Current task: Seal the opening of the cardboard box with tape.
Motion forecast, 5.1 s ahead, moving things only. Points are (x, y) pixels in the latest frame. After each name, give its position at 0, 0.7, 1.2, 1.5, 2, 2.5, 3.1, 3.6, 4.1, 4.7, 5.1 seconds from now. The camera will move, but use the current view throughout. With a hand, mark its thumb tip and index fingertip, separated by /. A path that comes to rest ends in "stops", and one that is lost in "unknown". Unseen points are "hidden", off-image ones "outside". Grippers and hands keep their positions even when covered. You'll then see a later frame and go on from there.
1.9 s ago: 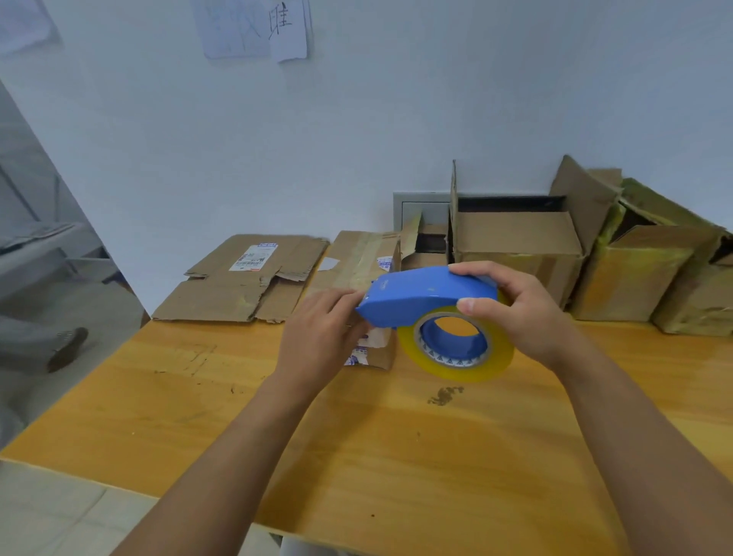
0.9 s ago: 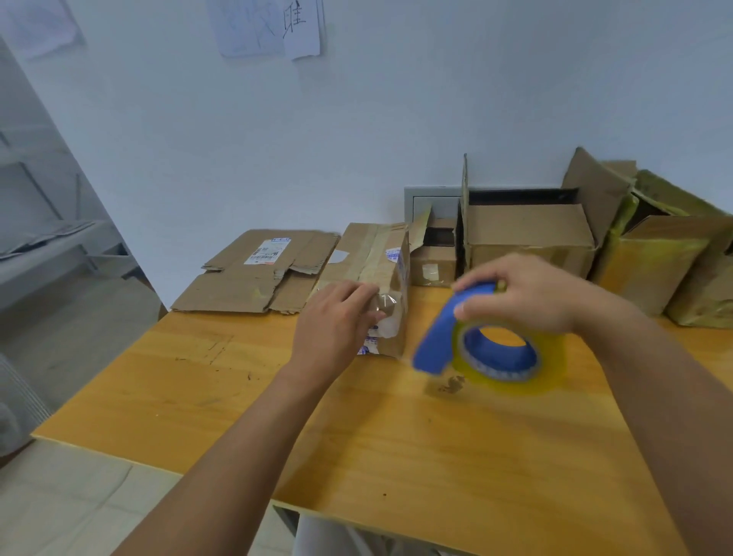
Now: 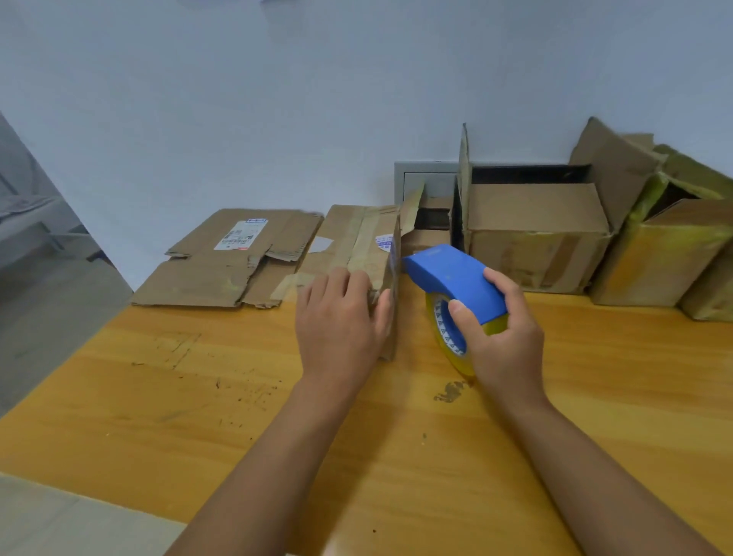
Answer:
blue tape dispenser with yellowish tape roll: (460, 300) (466, 302) (467, 302) (467, 303) (466, 303) (466, 302) (466, 304) (474, 282) (379, 205) stops
left hand: (381, 294)/(360, 298) (391, 294)/(369, 294) (379, 280)/(372, 291) (386, 290)/(365, 290) (389, 293)/(368, 287) (386, 292)/(374, 285) (360, 298)/(360, 279) (361, 300)/(343, 280) (351, 292)/(341, 281) (337, 314)/(318, 270) (345, 336)/(311, 281)
right hand: (458, 303)/(484, 271) (467, 311)/(496, 276) (471, 314)/(496, 278) (472, 314)/(495, 277) (470, 314)/(494, 278) (471, 314)/(495, 278) (471, 314)/(496, 277) (482, 296)/(510, 258) (387, 196)/(412, 160) (386, 192)/(407, 159) (385, 193)/(406, 160)

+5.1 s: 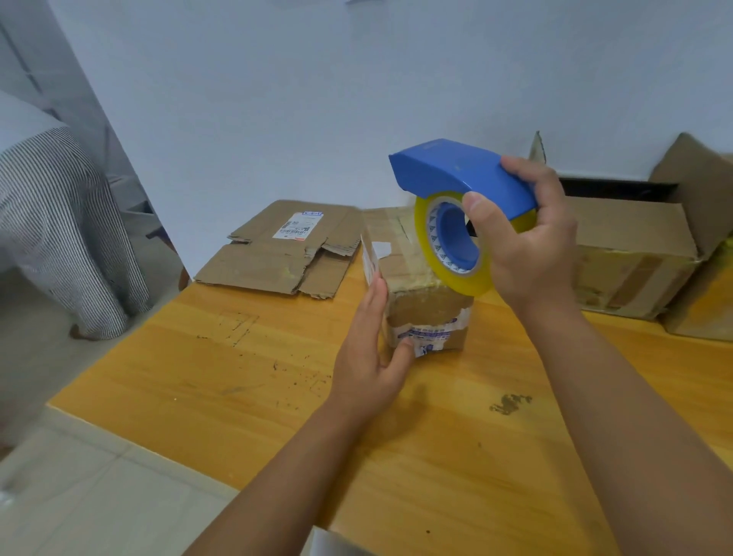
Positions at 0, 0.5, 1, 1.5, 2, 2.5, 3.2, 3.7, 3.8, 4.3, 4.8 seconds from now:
blue tape dispenser with yellowish tape roll: (464, 211) (464, 212) (463, 210) (464, 211) (463, 211) (461, 212) (507, 205) (529, 206) (537, 207) (576, 194) (600, 203)
small taped cardboard box with labels: (412, 284) (415, 284) (414, 284) (415, 284) (415, 283) (416, 283) (413, 279) (417, 275) (413, 278) (406, 306) (400, 300)
left hand: (407, 334)/(379, 276) (403, 327)/(385, 285) (398, 305)/(391, 302) (383, 301)/(388, 299) (382, 299)/(392, 298) (399, 321)/(383, 282) (433, 290)/(427, 279) (467, 294)/(428, 281) (455, 294)/(425, 281) (396, 297)/(422, 253) (468, 304)/(443, 291)
right hand: (478, 195)/(499, 163) (477, 194)/(501, 162) (476, 194)/(500, 161) (477, 195)/(500, 162) (473, 196)/(499, 163) (470, 195)/(495, 163) (523, 193)/(554, 162) (549, 196)/(583, 160) (557, 196)/(591, 160) (613, 181)/(647, 142) (653, 185)/(677, 145)

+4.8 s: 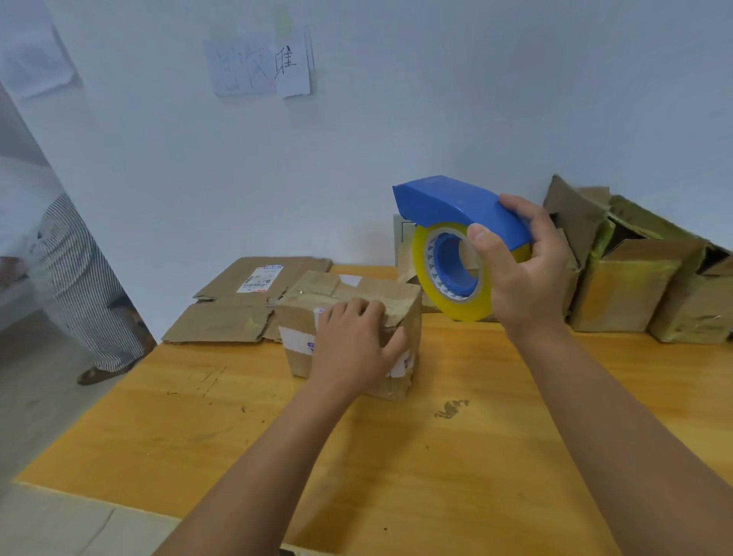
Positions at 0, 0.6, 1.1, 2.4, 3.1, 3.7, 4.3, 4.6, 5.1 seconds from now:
blue tape dispenser with yellowish tape roll: (460, 241) (435, 257) (403, 265) (442, 287) (462, 315) (454, 321) (421, 325) (413, 324) (466, 330)
small taped cardboard box with labels: (349, 332) (369, 325) (361, 326) (361, 326) (361, 326) (361, 326) (352, 317) stops
left hand: (398, 327)/(381, 320) (341, 318)/(358, 316) (301, 271)/(329, 286) (344, 278)/(343, 285) (322, 317)/(321, 325) (320, 313)/(307, 332) (347, 343)/(341, 310) (374, 350)/(348, 308) (367, 340)/(348, 316)
right hand: (483, 227)/(499, 199) (456, 245)/(469, 213) (438, 238)/(432, 212) (473, 263)/(450, 229) (476, 293)/(453, 263) (467, 296)/(446, 272) (426, 298)/(421, 274) (418, 292)/(413, 270) (476, 306)/(462, 279)

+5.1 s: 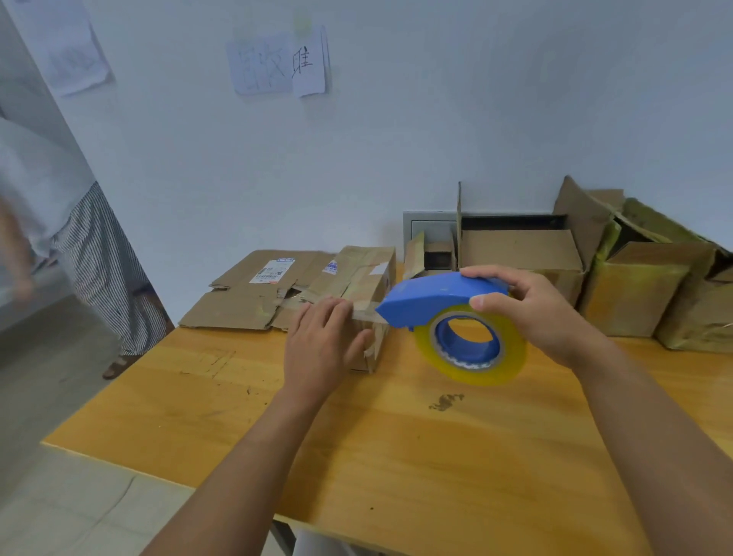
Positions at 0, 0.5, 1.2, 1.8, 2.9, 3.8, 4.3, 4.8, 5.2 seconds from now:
blue tape dispenser with yellowish tape roll: (458, 323) (450, 325) (440, 324) (429, 324) (430, 325) (430, 273) (379, 244) (366, 246) (365, 245)
left hand: (366, 330)/(349, 307) (361, 339)/(361, 306) (373, 318)/(359, 319) (374, 321)/(363, 311) (371, 302)/(366, 298) (355, 310)/(353, 302) (350, 312)/(347, 303) (347, 310)/(342, 310) (348, 314)/(339, 298)
right hand: (468, 301)/(457, 274) (427, 303)/(414, 292) (442, 311)/(458, 289) (430, 325)/(449, 298) (432, 329)/(452, 301) (439, 270)/(458, 242) (388, 227)/(405, 207) (368, 230)/(389, 207) (366, 229)/(386, 206)

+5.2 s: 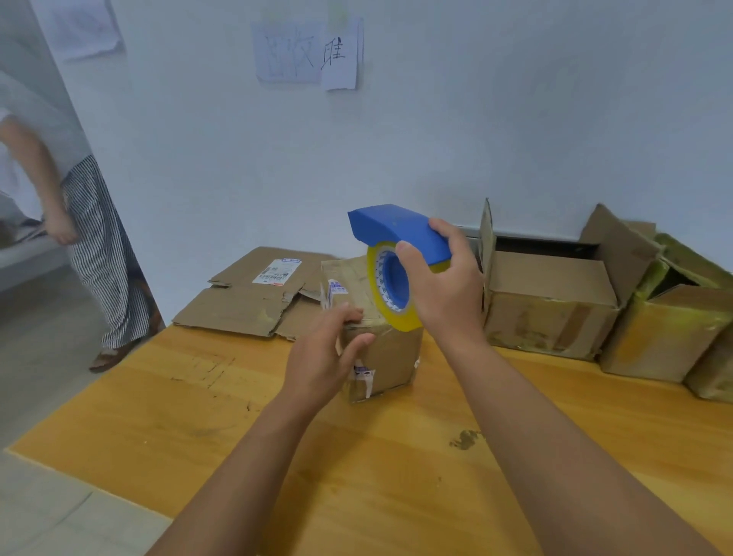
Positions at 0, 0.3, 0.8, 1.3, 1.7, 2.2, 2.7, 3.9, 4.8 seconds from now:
blue tape dispenser with yellowish tape roll: (400, 261) (396, 265) (394, 268) (392, 270) (393, 268) (392, 268) (392, 268) (436, 266) (449, 262)
left hand: (370, 333)/(361, 315) (359, 332)/(364, 330) (353, 337)/(346, 308) (341, 332)/(339, 320) (340, 337)/(337, 324) (360, 343)/(343, 317) (354, 331)/(360, 321) (361, 313)/(359, 327) (386, 320)/(383, 323)
right hand: (405, 245)/(427, 220) (404, 248)/(424, 227) (405, 246)/(423, 226) (403, 244)/(421, 224) (404, 242)/(422, 225) (404, 242)/(422, 225) (405, 242)/(423, 225) (450, 246)/(468, 226) (463, 242)/(483, 221)

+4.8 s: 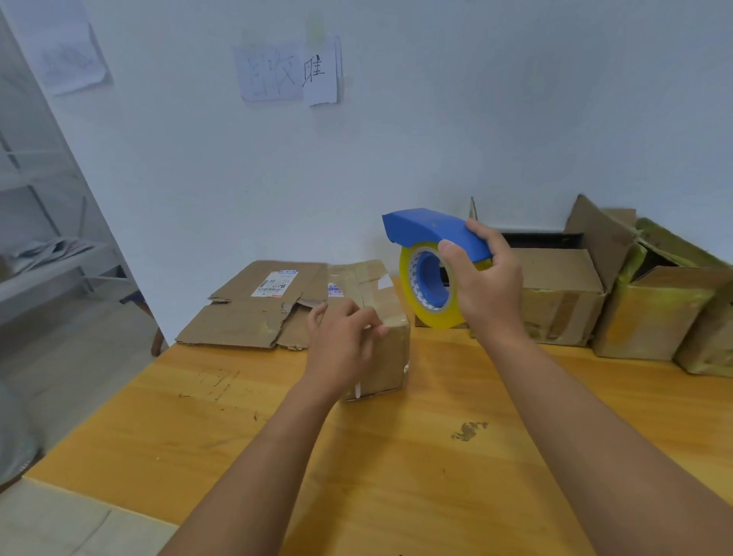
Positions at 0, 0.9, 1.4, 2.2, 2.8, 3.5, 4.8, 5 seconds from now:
blue tape dispenser with yellowish tape roll: (436, 263) (444, 264) (449, 263) (472, 257) (457, 259) (430, 272) (465, 276) (454, 275)
small taped cardboard box with labels: (366, 328) (368, 325) (352, 333) (353, 333) (400, 330) (385, 331) (365, 321) (352, 320)
left hand: (382, 322)/(379, 325) (416, 331)/(397, 317) (359, 339)/(359, 305) (427, 319)/(391, 310) (390, 325)/(398, 319) (390, 331)/(381, 329) (370, 320)/(379, 298) (366, 354)/(357, 324)
right hand: (447, 242)/(464, 221) (459, 246)/(474, 222) (466, 244)/(481, 220) (490, 238)/(506, 215) (474, 240)/(490, 215) (446, 253)/(461, 232) (484, 258)/(499, 237) (473, 259)/(487, 235)

